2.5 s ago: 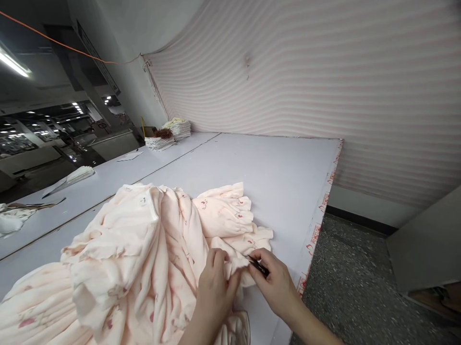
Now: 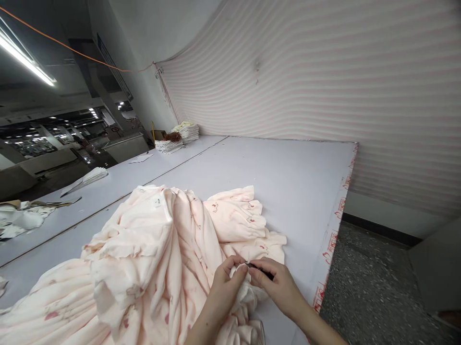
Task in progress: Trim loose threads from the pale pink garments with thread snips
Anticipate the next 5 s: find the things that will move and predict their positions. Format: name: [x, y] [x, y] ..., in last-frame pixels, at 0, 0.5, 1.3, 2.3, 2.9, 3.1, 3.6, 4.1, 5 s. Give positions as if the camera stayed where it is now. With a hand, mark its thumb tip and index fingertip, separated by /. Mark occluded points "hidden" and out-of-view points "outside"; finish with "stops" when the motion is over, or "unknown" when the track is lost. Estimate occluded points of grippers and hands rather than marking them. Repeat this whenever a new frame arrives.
black thread snips: [260, 270] [280, 266] [282, 248] [273, 271] [261, 268] [263, 269] [262, 272] [276, 232] [252, 250]
left hand: [245, 264]/[248, 267] [243, 274]/[236, 280] [241, 271]/[249, 262] [247, 279]/[250, 277] [248, 274]/[250, 271] [244, 269]/[246, 271] [245, 269]/[245, 270] [260, 321]/[254, 327] [238, 270]/[238, 263]
right hand: [250, 268]/[244, 268] [269, 269]/[263, 256] [270, 245]/[272, 250] [266, 278]/[261, 265] [251, 263]/[252, 272] [253, 270]/[252, 266] [252, 272]/[247, 272] [268, 231]/[269, 236] [249, 254]/[244, 254]

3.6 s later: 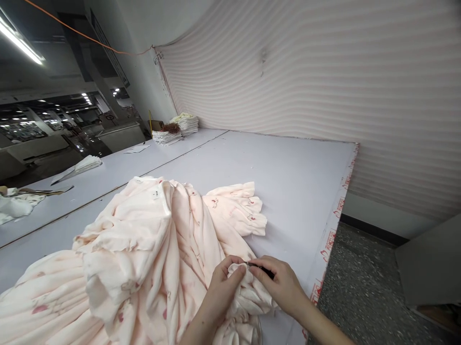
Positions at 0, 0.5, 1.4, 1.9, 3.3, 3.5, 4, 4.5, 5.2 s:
black thread snips: [262, 269] [278, 230] [254, 247] [262, 250] [252, 256] [250, 246] [253, 258] [255, 257] [272, 236]
left hand: [245, 266]/[245, 266] [258, 317]/[253, 323] [239, 267]/[239, 260] [230, 266]/[234, 265] [234, 260]/[237, 259] [239, 260]/[241, 255] [235, 256]/[235, 255] [239, 258]/[240, 259] [236, 255]/[239, 253]
right hand: [252, 269]/[247, 269] [269, 228]/[270, 233] [250, 250]/[245, 251] [254, 250]/[251, 252] [241, 254]/[240, 257] [241, 243]/[243, 253] [246, 260]/[240, 258] [244, 258]/[238, 258] [260, 234]/[260, 245]

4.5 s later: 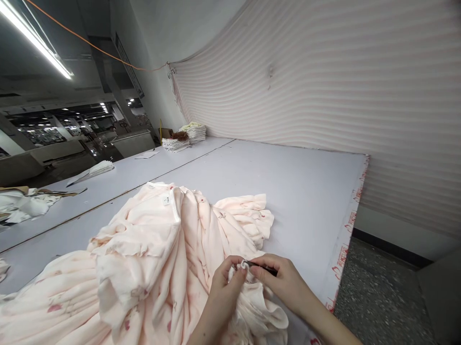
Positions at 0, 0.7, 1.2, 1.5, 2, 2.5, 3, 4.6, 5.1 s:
black thread snips: [263, 267] [281, 246] [260, 264] [263, 265] [267, 264] [267, 264] [272, 260] [313, 283] [281, 275]
pile of pale pink garments: [169, 265] [169, 264] [169, 264] [169, 263] [168, 262] [169, 261] [170, 261] [173, 273] [174, 276]
left hand: [247, 267]/[248, 269] [244, 264]/[246, 262] [243, 263]/[246, 262] [245, 264]/[246, 263] [247, 267]/[247, 260] [248, 267]/[249, 261] [248, 265]/[247, 259] outside/[256, 300] [255, 307]/[250, 319]
right hand: [252, 267]/[246, 268] [269, 244]/[269, 255] [259, 265]/[250, 254] [259, 267]/[250, 259] [262, 265]/[253, 259] [263, 265]/[254, 258] [262, 261]/[256, 258] [299, 283]/[291, 280] [273, 277]/[268, 270]

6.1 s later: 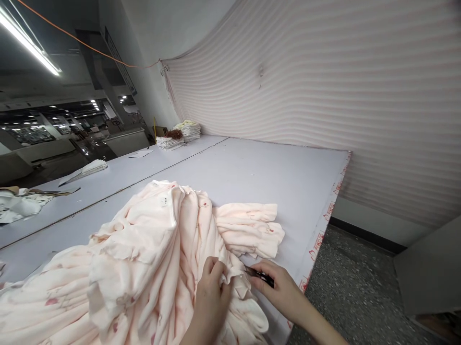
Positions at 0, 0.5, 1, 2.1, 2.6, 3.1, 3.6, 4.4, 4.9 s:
black thread snips: [259, 276] [258, 271] [249, 271] [250, 267] [252, 266] [269, 251] [281, 243] [264, 274] [255, 266]
left hand: [225, 278]/[227, 281] [228, 277]/[229, 280] [233, 263]/[235, 266] [238, 265]/[236, 264] [238, 263]/[240, 261] [240, 284]/[242, 286] [235, 279]/[234, 276] [235, 278]/[240, 282] [235, 273]/[238, 272]
right hand: [250, 280]/[247, 275] [246, 279]/[244, 271] [240, 266]/[237, 263] [239, 264]/[235, 268] [247, 269]/[240, 261] [277, 252]/[268, 247] [271, 234]/[274, 248] [256, 278]/[254, 276] [250, 268]/[246, 260]

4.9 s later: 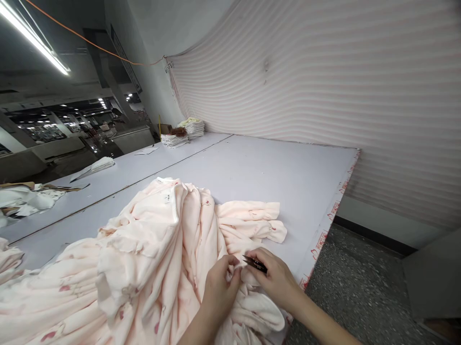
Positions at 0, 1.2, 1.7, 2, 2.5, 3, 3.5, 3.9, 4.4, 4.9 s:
black thread snips: [256, 264] [248, 260] [252, 240] [264, 217] [293, 239] [299, 277] [298, 276] [292, 283] [293, 281] [288, 287]
pile of pale pink garments: [167, 263] [168, 260] [168, 252] [166, 249] [169, 250] [171, 247] [172, 252] stops
left hand: [236, 269]/[239, 268] [238, 258]/[237, 259] [182, 252]/[181, 261] unknown
right hand: [251, 265]/[247, 257] [240, 260]/[236, 264] [253, 242]/[248, 237] [258, 217]/[263, 227] [290, 240]/[285, 237] [288, 270]/[284, 257] [284, 272]/[278, 265] [279, 280]/[276, 279] [286, 282]/[282, 277] [279, 288]/[268, 275]

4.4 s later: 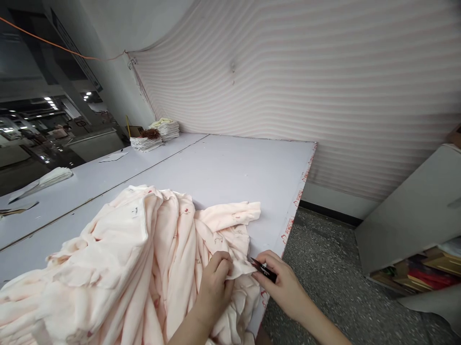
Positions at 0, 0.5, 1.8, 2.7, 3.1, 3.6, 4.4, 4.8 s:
black thread snips: [263, 269] [258, 277] [254, 257] [258, 245] [251, 237] [249, 242] [243, 253] [240, 255]
left hand: [224, 274]/[232, 279] [229, 273]/[230, 281] [232, 259]/[232, 259] [237, 267]/[239, 270] [228, 280]/[230, 284] [227, 257]/[225, 252] [213, 263]/[217, 259] [217, 262]/[218, 265]
right hand: [257, 272]/[254, 268] [250, 279]/[241, 269] [242, 258]/[242, 255] [246, 248]/[248, 261] [248, 239]/[245, 239] unknown

